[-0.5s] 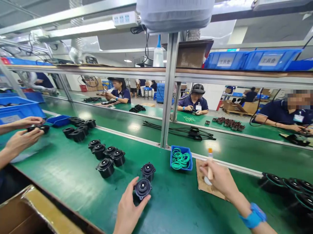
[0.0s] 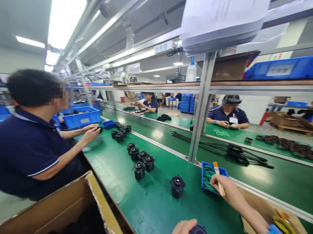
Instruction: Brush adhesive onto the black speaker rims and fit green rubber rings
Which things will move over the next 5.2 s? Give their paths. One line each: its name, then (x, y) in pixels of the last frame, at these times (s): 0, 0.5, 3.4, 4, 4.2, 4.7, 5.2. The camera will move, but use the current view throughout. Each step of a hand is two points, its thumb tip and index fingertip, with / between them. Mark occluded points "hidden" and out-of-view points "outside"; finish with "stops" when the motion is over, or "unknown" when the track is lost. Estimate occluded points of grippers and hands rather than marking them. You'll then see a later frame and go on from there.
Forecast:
wooden-handled brush: (219, 180) (237, 183) (236, 213) (220, 226) (222, 222) (223, 220) (223, 223)
right hand: (212, 182)/(213, 186) (221, 178)/(225, 181) (233, 204)/(234, 213) (216, 215)/(220, 228) (218, 213)/(220, 226) (219, 213)/(220, 233) (219, 217)/outside

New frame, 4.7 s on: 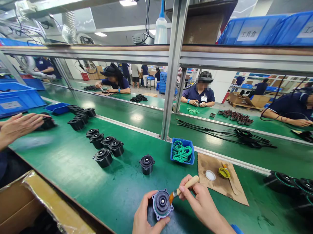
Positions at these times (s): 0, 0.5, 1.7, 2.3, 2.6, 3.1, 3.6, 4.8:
black round speaker: (162, 203) (162, 204) (166, 220) (169, 222) (170, 219) (172, 213) (174, 215) (166, 209)
wooden-handled brush: (184, 188) (184, 191) (184, 223) (189, 207) (185, 211) outside (185, 202) (218, 194)
green rubber ring: (162, 203) (162, 203) (171, 224) (172, 225) (173, 219) (176, 213) (178, 214) (166, 208)
left hand: (166, 214)/(156, 195) (166, 215)/(157, 195) (161, 226)/(165, 213) (165, 223)/(167, 213) (169, 219)/(169, 207) (169, 220)/(173, 203) (174, 220)/(174, 203) (168, 231)/(166, 196)
right hand: (180, 184)/(181, 198) (180, 188)/(182, 204) (175, 218)/(178, 229) (185, 202)/(191, 219) (179, 209)/(184, 224) outside (182, 199)/(184, 211) (213, 193)/(202, 194)

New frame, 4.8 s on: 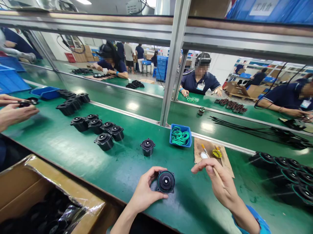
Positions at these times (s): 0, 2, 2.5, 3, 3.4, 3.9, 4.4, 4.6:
black round speaker: (148, 147) (148, 150) (162, 175) stops
wooden-handled brush: (213, 167) hidden (188, 138) (193, 133) (185, 152) (177, 165) stops
green rubber ring: hidden hidden hidden hidden (169, 163) (163, 177) (163, 172) (163, 173)
left hand: (168, 197)/(166, 172) (149, 154)/(146, 139) (163, 182)/(155, 163) (163, 183)/(155, 165) (162, 185)/(157, 166) (165, 187)/(162, 169) (157, 169)/(160, 162) (157, 168)/(162, 164)

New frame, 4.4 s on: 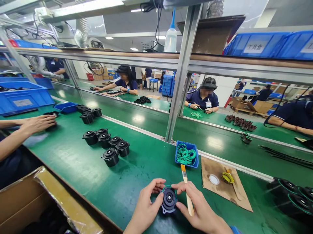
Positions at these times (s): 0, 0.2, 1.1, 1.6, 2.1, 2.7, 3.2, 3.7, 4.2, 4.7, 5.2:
black round speaker: (168, 200) (168, 200) (169, 204) (168, 203) (168, 202) (168, 202) (169, 203) (169, 202) (168, 205) (169, 205) (172, 216)
wooden-handled brush: (187, 190) (186, 189) (187, 191) (186, 195) (185, 199) (197, 193) (191, 195) (191, 192) (190, 207) (192, 189) (201, 206)
green rubber ring: (169, 196) (169, 197) (170, 205) hidden hidden (169, 201) (170, 201) (169, 201) (170, 202) (170, 202) (174, 218)
left hand: (162, 192)/(166, 183) (162, 190)/(168, 186) (168, 220)/(167, 203) unknown
right hand: (180, 203)/(178, 198) (179, 204)/(177, 196) (175, 210)/(172, 195) unknown

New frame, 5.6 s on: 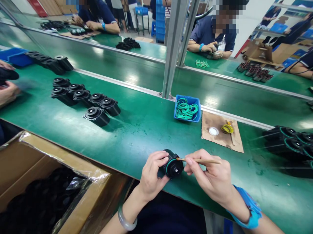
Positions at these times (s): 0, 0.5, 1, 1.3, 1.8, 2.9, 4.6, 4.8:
black round speaker: (172, 166) (173, 165) (174, 165) (174, 164) (165, 156) (166, 155) (166, 155) (168, 158)
wooden-handled brush: (198, 161) (197, 176) (201, 158) (202, 164) (251, 126) (247, 127) (253, 132) (261, 127)
green rubber ring: (174, 168) (176, 169) (177, 168) (177, 166) (167, 156) (167, 154) (166, 155) (169, 158)
left hand: (171, 169)/(169, 161) (171, 170)/(172, 163) (172, 169)/(171, 161) (171, 167)/(172, 157) (168, 162)/(161, 150) (170, 162)/(161, 149) (170, 163)/(160, 149) (173, 165)/(164, 151)
right hand: (189, 157)/(187, 166) (187, 172)/(186, 181) (193, 154)/(193, 169) (197, 158)/(194, 171) (250, 120)/(241, 127) (248, 121)/(243, 131) (256, 124)/(250, 131) (265, 121)/(254, 126)

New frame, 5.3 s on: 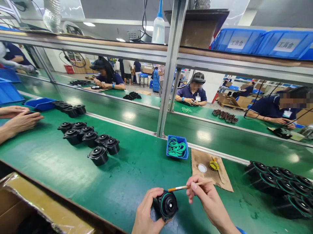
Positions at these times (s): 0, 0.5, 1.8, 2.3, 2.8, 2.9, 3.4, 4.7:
wooden-handled brush: (191, 186) (188, 188) (174, 221) (174, 222) (174, 224) (180, 222) (196, 205) (205, 192)
left hand: (168, 212)/(162, 194) (168, 212)/(162, 195) (164, 209)/(165, 197) (166, 210)/(164, 196) (163, 210)/(166, 198) (163, 211)/(166, 198) (166, 215)/(161, 192) (167, 221)/(162, 193)
right hand: (191, 182)/(187, 188) (188, 184)/(185, 190) (177, 224)/(176, 233) unknown

